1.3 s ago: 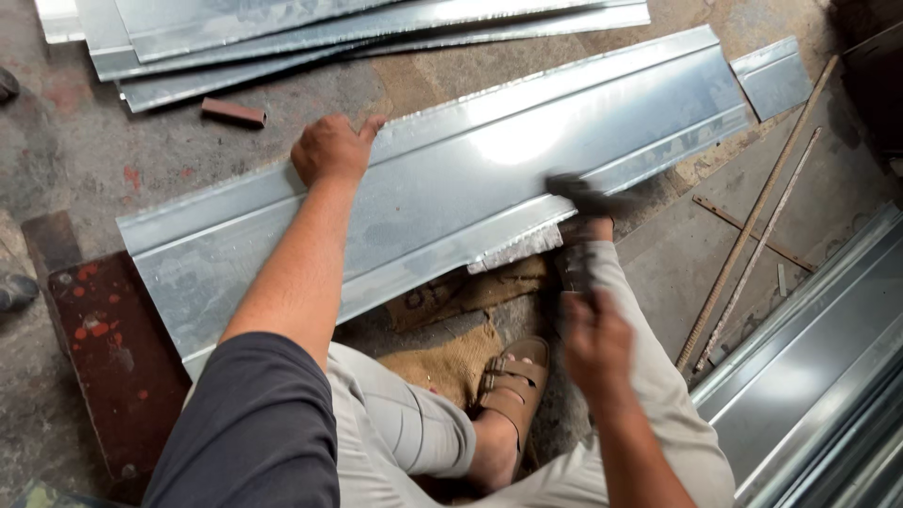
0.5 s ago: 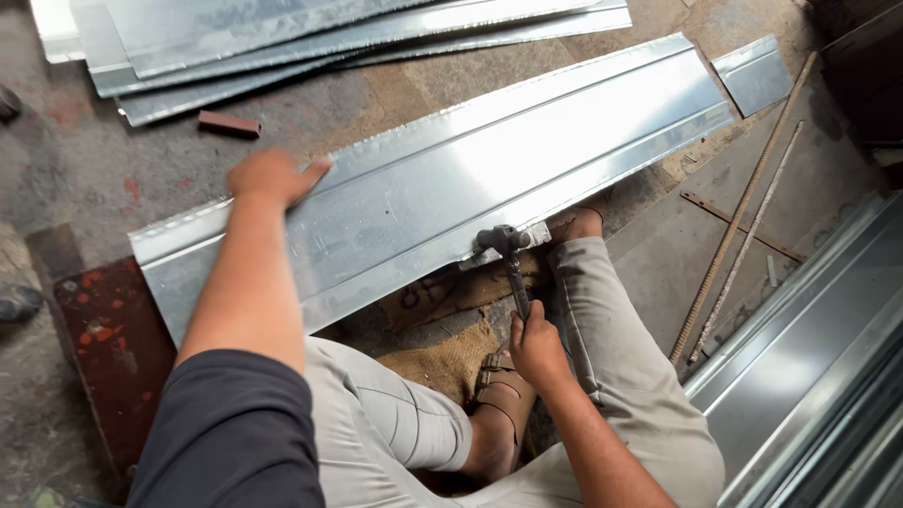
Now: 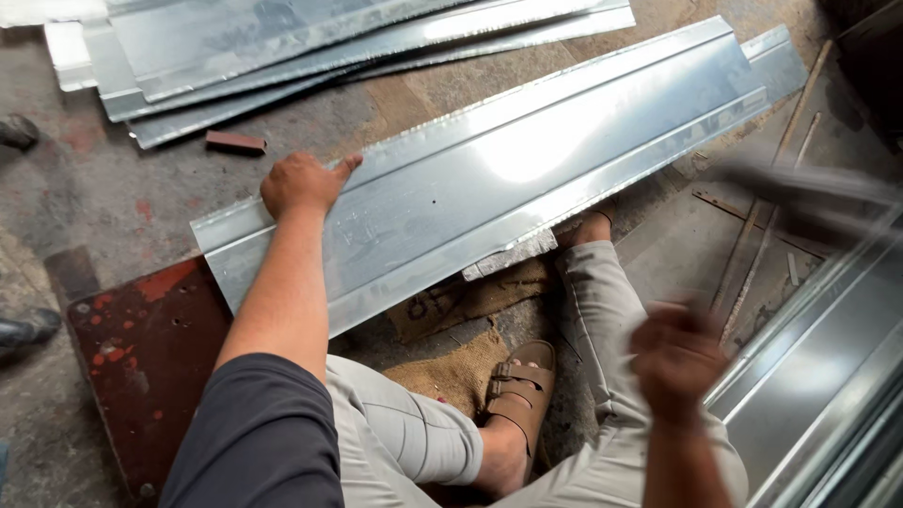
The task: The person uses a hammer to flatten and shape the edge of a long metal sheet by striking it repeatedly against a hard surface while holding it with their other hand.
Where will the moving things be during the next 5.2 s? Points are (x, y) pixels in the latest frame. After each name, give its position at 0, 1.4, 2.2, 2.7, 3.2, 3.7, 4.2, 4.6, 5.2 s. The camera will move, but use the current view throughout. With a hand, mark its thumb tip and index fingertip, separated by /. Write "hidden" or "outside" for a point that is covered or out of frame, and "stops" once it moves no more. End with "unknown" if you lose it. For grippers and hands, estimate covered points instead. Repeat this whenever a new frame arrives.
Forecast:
ball-peen hammer: (762, 233) (828, 338) (615, 272) (819, 365) (820, 329) (764, 200) (619, 218) (551, 288) (615, 256)
left hand: (364, 160)/(303, 175) (385, 145)/(340, 165) (385, 144)/(350, 166) (383, 143)/(350, 169) (383, 141)/(350, 164) (380, 139)/(348, 164) (379, 138)/(350, 166) (379, 137)/(353, 169) (372, 138)/(342, 163)
right hand: (639, 310)/(637, 321) (738, 345)/(710, 320) (598, 325)/(587, 316) (681, 335)/(660, 326) (769, 335)/(719, 316) (688, 295)/(663, 305) (597, 301)/(594, 318) (542, 328)/(545, 330) (609, 291)/(617, 285)

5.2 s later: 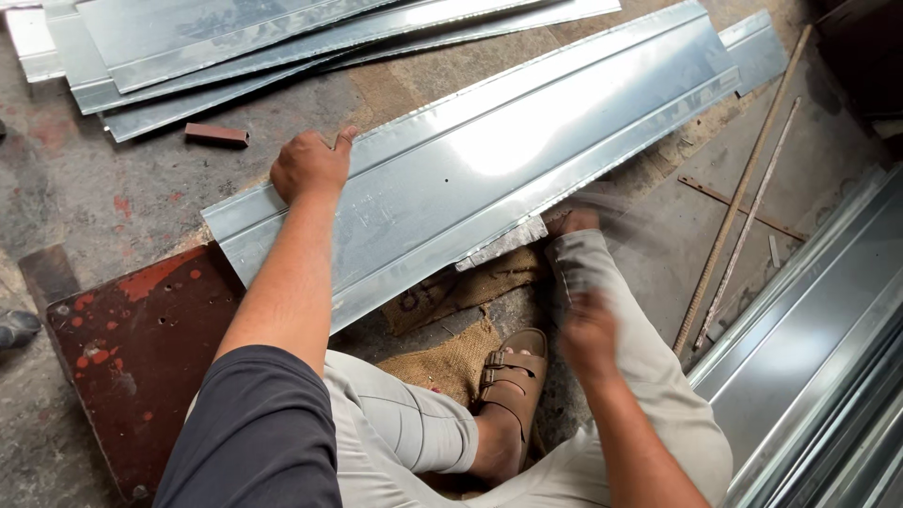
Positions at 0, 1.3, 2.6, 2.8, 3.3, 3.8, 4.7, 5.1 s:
ball-peen hammer: (604, 247) (561, 227) (656, 185) (787, 304) (778, 282) (755, 206) (517, 265) (620, 287)
right hand: (598, 282)/(607, 275) (566, 283)/(570, 294) (618, 265)/(609, 279) (625, 305)/(620, 302) (670, 301)/(654, 292) (630, 290)/(618, 290) (533, 314)/(541, 314) (551, 318)/(554, 320)

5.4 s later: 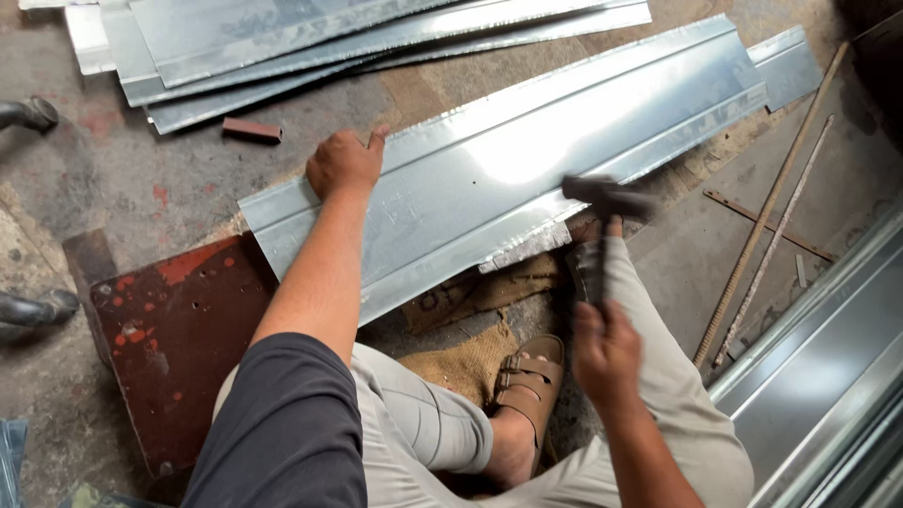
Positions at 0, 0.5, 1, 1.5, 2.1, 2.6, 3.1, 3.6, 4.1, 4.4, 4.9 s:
long galvanized metal sheet: (516, 159) (517, 158) (514, 161) (524, 166) (494, 183) (503, 192) (521, 187) (565, 138) stops
ball-peen hammer: (602, 237) (567, 250) (628, 250) (558, 263) (551, 261) (684, 344) (671, 370) (649, 347) (628, 300) (736, 310) (887, 298)
left hand: (388, 130)/(361, 157) (389, 129)/(362, 158) (386, 134)/(358, 163) (362, 176)/(330, 165) (279, 228)/(257, 253) (286, 219)/(250, 230) (291, 236)/(254, 251) (345, 202)/(318, 218) (373, 192)/(340, 210) (379, 181)/(335, 196) (379, 192)/(339, 208)
right hand: (585, 312)/(585, 320) (564, 315)/(569, 323) (592, 308)/(591, 313) (557, 315)/(569, 319) (551, 304)/(555, 308) (642, 347)/(625, 357) (645, 350)/(631, 363) (619, 343)/(611, 347) (608, 327)/(603, 337) (697, 336)/(688, 335) (821, 323)/(803, 316)

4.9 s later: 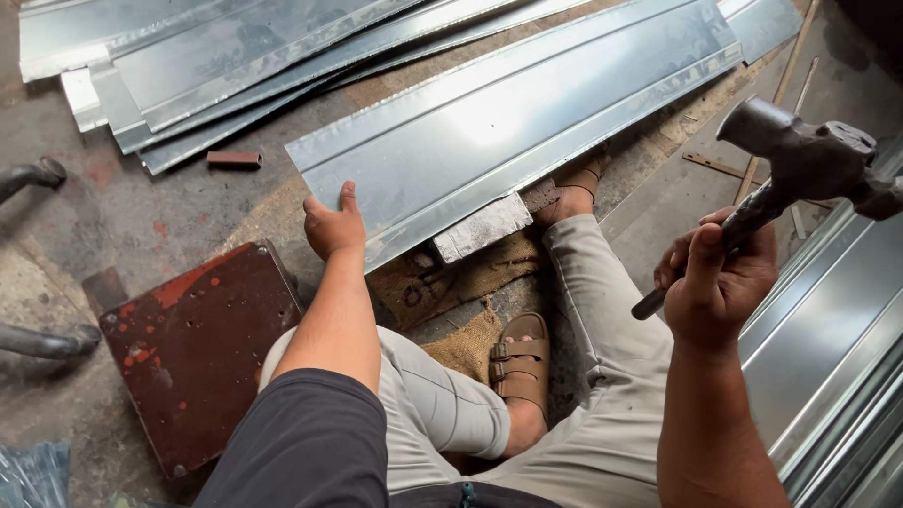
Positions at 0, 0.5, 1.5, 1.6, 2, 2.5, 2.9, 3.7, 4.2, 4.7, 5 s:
ball-peen hammer: (769, 198) (816, 264) (615, 149) (754, 193) (513, 223) (529, 241) (728, 305) (622, 227) (777, 250) (688, 142) (542, 194)
left hand: (352, 182)/(319, 202) (361, 182)/(328, 200) (359, 185)/(333, 205) (362, 184)/(336, 206) (359, 185)/(335, 207) (364, 186)/(342, 207) (369, 187)/(348, 208) (352, 184)/(323, 205) stops
right hand: (711, 229)/(709, 230) (786, 272)/(732, 253) (597, 204)/(598, 207) (742, 178)/(720, 187) (519, 254)/(523, 253) (504, 260)/(511, 256) (624, 281)/(612, 261) (605, 251)/(596, 241) (703, 262)/(672, 241) (642, 216)/(619, 224) (557, 222)/(556, 227)

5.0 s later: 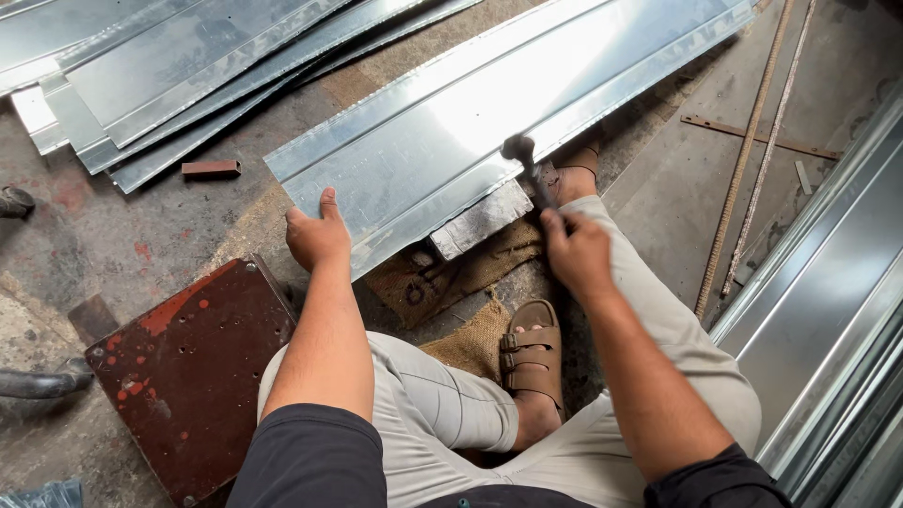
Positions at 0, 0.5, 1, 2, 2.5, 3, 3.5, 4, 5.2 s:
ball-peen hammer: (533, 176) (527, 191) (553, 195) (754, 182) (716, 92) (570, 134) (508, 195) (521, 205) (619, 144)
right hand: (551, 204)/(551, 209) (552, 216)/(552, 220) (559, 228)/(560, 224) (636, 233)/(621, 218) (646, 209)/(623, 213) (571, 215)/(560, 218) (529, 246)/(526, 247) (539, 239)/(545, 239) (588, 236)/(576, 226)

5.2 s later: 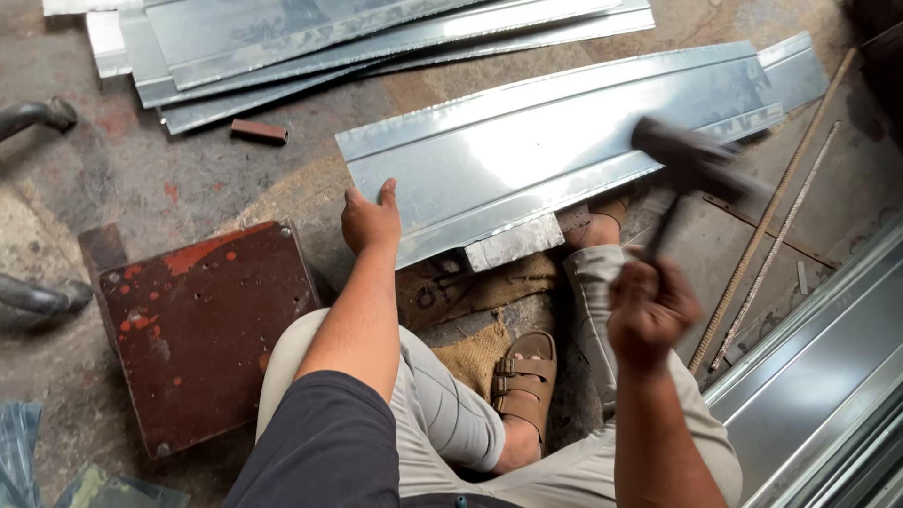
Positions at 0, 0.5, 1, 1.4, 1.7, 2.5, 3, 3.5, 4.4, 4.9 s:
long galvanized metal sheet: (559, 141) (563, 139) (561, 140) (560, 141) (561, 140) (564, 142) (563, 144) (566, 142) (571, 137) (601, 122)
ball-peen hammer: (679, 195) (620, 183) (566, 212) (518, 253) (675, 174) (587, 261) (703, 284) (569, 245) (547, 239) (828, 202)
left hand: (393, 180)/(363, 198) (397, 180)/(367, 196) (396, 182)/(363, 197) (399, 181)/(369, 199) (399, 181)/(370, 198) (401, 182)/(372, 199) (400, 184)/(374, 201) (403, 183)/(374, 201) (416, 187)/(374, 197) (451, 181)/(418, 191)
right hand: (630, 272)/(618, 261) (612, 258)/(602, 258) (573, 264)/(568, 265) (534, 284)/(544, 275) (638, 267)/(626, 253) (565, 296)/(560, 286) (610, 310)/(608, 289) (559, 289)/(558, 283) (553, 284)/(551, 291) (764, 270)/(738, 255)

